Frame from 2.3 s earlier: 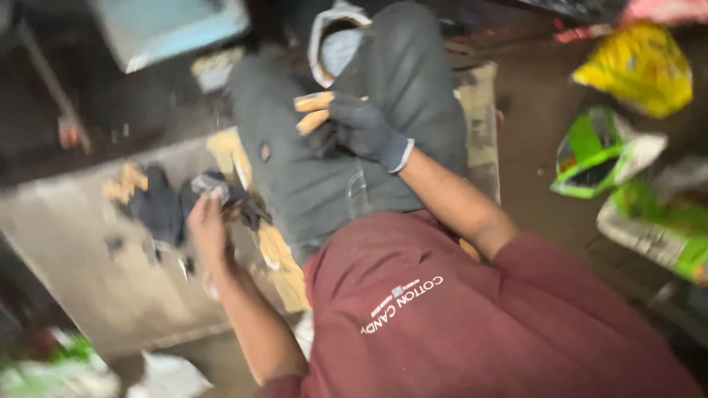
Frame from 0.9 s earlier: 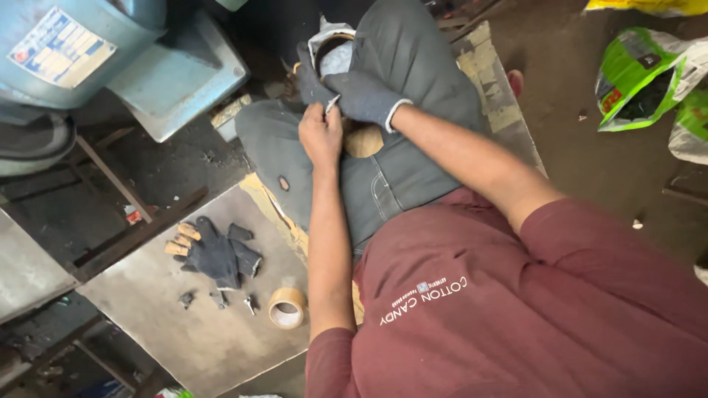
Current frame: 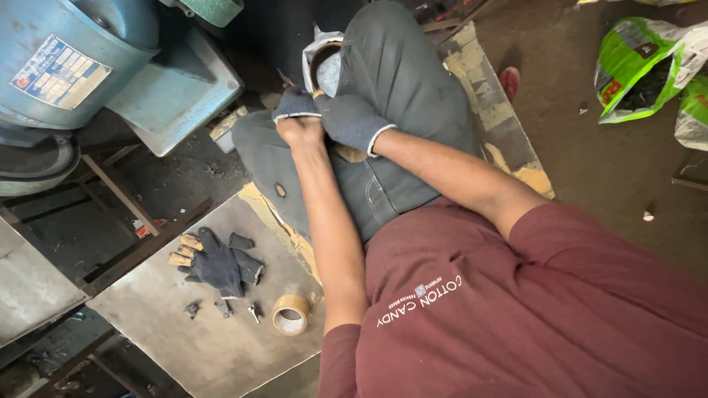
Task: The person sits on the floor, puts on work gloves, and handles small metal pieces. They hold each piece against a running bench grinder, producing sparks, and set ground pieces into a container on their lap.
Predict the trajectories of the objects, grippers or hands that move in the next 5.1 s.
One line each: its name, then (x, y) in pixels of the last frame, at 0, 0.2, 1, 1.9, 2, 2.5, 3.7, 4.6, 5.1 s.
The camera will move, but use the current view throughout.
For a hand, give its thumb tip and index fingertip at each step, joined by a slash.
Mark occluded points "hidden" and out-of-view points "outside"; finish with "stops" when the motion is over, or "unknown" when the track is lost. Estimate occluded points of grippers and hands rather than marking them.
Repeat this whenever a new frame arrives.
left hand: (280, 96)/(291, 80) (296, 84)/(299, 63) (278, 77)/(290, 65) (296, 60)/(302, 49) (283, 67)/(287, 59) (281, 71)/(288, 62) (254, 89)/(278, 64) (285, 145)/(280, 131) (221, 120)/(235, 113)
right hand: (327, 113)/(328, 103) (335, 114)/(336, 103) (340, 132)/(326, 108) (346, 147)/(334, 122) (344, 145)/(334, 129) (346, 149)/(332, 119) (349, 184)/(360, 175) (329, 68)/(312, 53) outside

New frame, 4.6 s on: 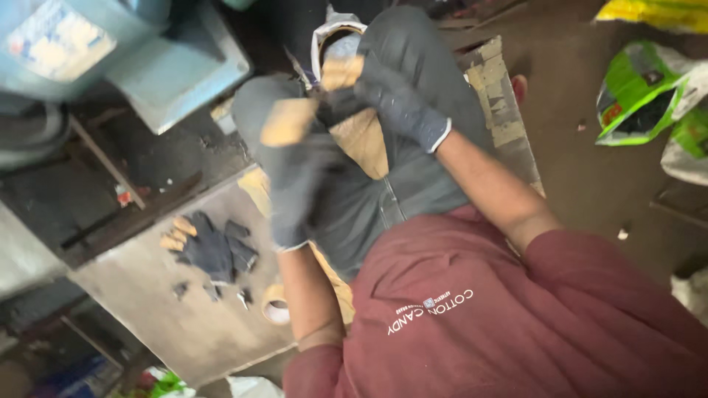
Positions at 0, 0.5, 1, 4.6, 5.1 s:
left hand: (302, 150)/(297, 133) (227, 102)/(241, 95) (238, 108)/(251, 101) (451, 225)/(448, 215) (453, 280)/(450, 242)
right hand: (359, 77)/(341, 57) outside outside unknown

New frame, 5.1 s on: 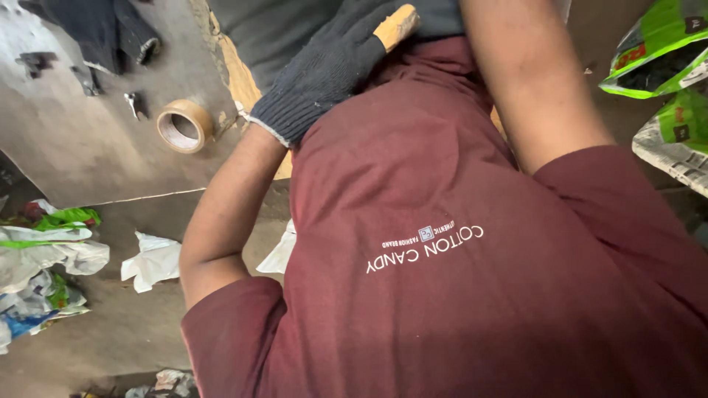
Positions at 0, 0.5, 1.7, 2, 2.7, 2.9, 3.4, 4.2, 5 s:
left hand: (395, 82)/(409, 10) outside outside outside outside outside outside outside outside

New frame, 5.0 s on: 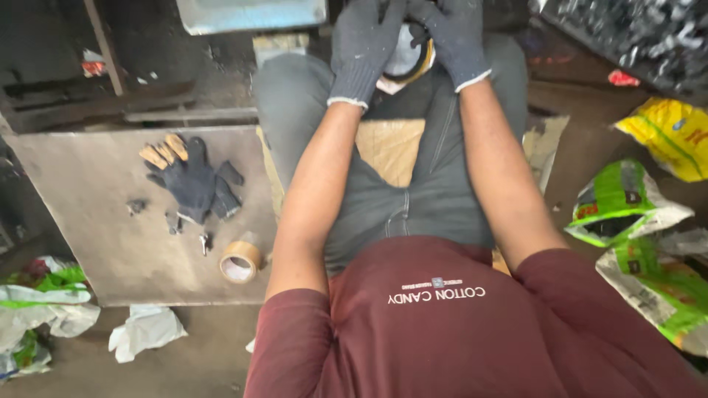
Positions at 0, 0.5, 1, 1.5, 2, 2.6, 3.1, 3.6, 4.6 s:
left hand: outside/(384, 11) (382, 5)/(376, 9) outside/(393, 6) unknown
right hand: (416, 5)/(421, 5) (399, 5)/(400, 12) outside (406, 25)/(400, 31) outside outside unknown

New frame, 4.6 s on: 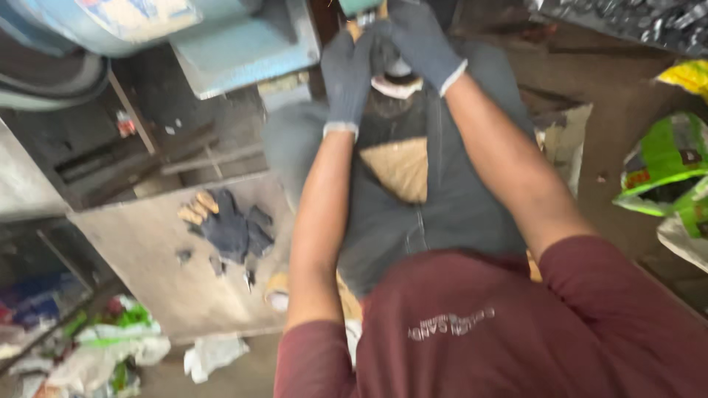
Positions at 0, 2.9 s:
left hand: (366, 33)/(359, 47) (358, 33)/(356, 28)
right hand: (377, 28)/(373, 25) (387, 39)/(384, 26)

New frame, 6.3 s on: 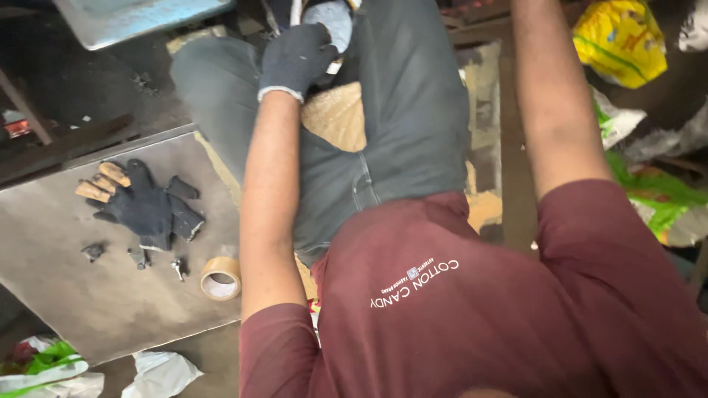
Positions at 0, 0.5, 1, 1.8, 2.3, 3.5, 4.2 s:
left hand: (332, 52)/(323, 48) (331, 49)/(323, 39) (344, 29)/outside outside outside outside outside

